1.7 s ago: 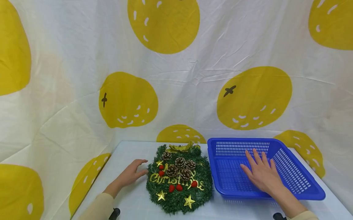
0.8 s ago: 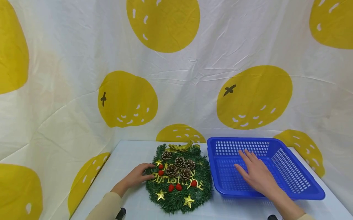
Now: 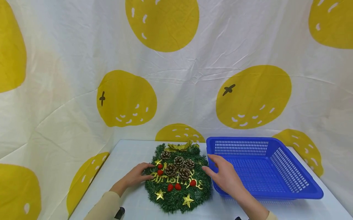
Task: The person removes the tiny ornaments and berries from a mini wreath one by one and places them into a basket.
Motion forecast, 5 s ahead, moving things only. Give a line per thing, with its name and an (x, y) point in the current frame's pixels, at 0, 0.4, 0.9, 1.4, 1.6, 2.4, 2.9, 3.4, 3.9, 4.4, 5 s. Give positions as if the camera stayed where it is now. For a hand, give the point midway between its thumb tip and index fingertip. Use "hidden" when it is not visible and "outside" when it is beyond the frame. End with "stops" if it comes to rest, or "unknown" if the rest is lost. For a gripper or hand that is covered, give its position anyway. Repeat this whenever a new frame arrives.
white-tipped pine cone: (185, 173) (185, 173) (185, 173) (186, 171) (186, 171) (185, 172) (184, 171) (186, 163) (196, 149) (213, 136) (223, 141)
right hand: (205, 162) (191, 165) (186, 168) (187, 170) (185, 171) (181, 173) (180, 171) (181, 163) (191, 150) (208, 136) (219, 143)

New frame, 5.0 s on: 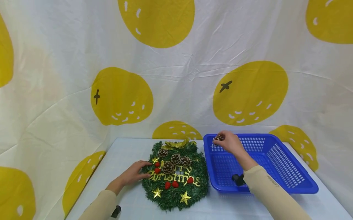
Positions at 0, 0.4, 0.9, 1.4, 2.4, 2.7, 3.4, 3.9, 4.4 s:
white-tipped pine cone: (220, 138) (219, 141) (220, 144) (218, 153) (222, 153) stops
right hand: (216, 141) (215, 145) (216, 149) (217, 149) (210, 142) (202, 147) (187, 166) (182, 174) (186, 178)

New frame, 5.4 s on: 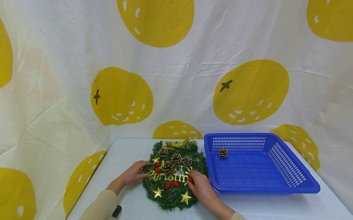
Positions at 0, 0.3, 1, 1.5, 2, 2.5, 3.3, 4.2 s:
small red berry: (190, 180) (190, 180) (190, 164) (214, 139) (229, 138) (229, 141) (230, 145) (242, 166)
right hand: (187, 181) (189, 184) (186, 165) (210, 140) (224, 141) (227, 144) (229, 150) (225, 145)

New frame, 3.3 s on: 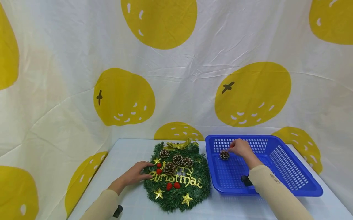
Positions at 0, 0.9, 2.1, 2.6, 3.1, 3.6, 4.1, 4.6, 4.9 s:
small red berry: (231, 147) (243, 168) stops
right hand: (231, 151) (226, 146) (194, 153) (186, 156) (180, 163) (183, 165) (186, 163) stops

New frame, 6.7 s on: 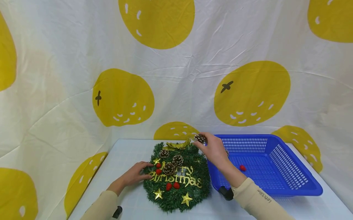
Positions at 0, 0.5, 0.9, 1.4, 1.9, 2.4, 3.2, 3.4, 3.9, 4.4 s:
white-tipped pine cone: (200, 139) (219, 138) (228, 139) (234, 144) (235, 147) (234, 159) stops
right hand: (196, 139) (216, 137) (225, 140) (232, 150) (233, 155) (232, 153) (218, 142) (209, 141) (191, 146) (183, 152)

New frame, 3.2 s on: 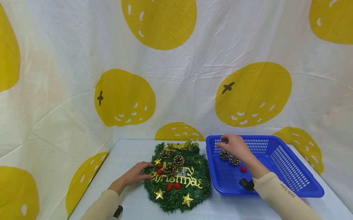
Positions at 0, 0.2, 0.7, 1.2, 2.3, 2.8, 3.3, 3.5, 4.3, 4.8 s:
white-tipped pine cone: (179, 161) (179, 161) (179, 161) (179, 161) (179, 161) (180, 160) (179, 160) (179, 160) (181, 158) (182, 154)
right hand: (219, 143) (210, 141) (192, 147) (184, 153) (179, 160) (177, 159) (177, 160) (176, 161) (178, 157) (179, 153)

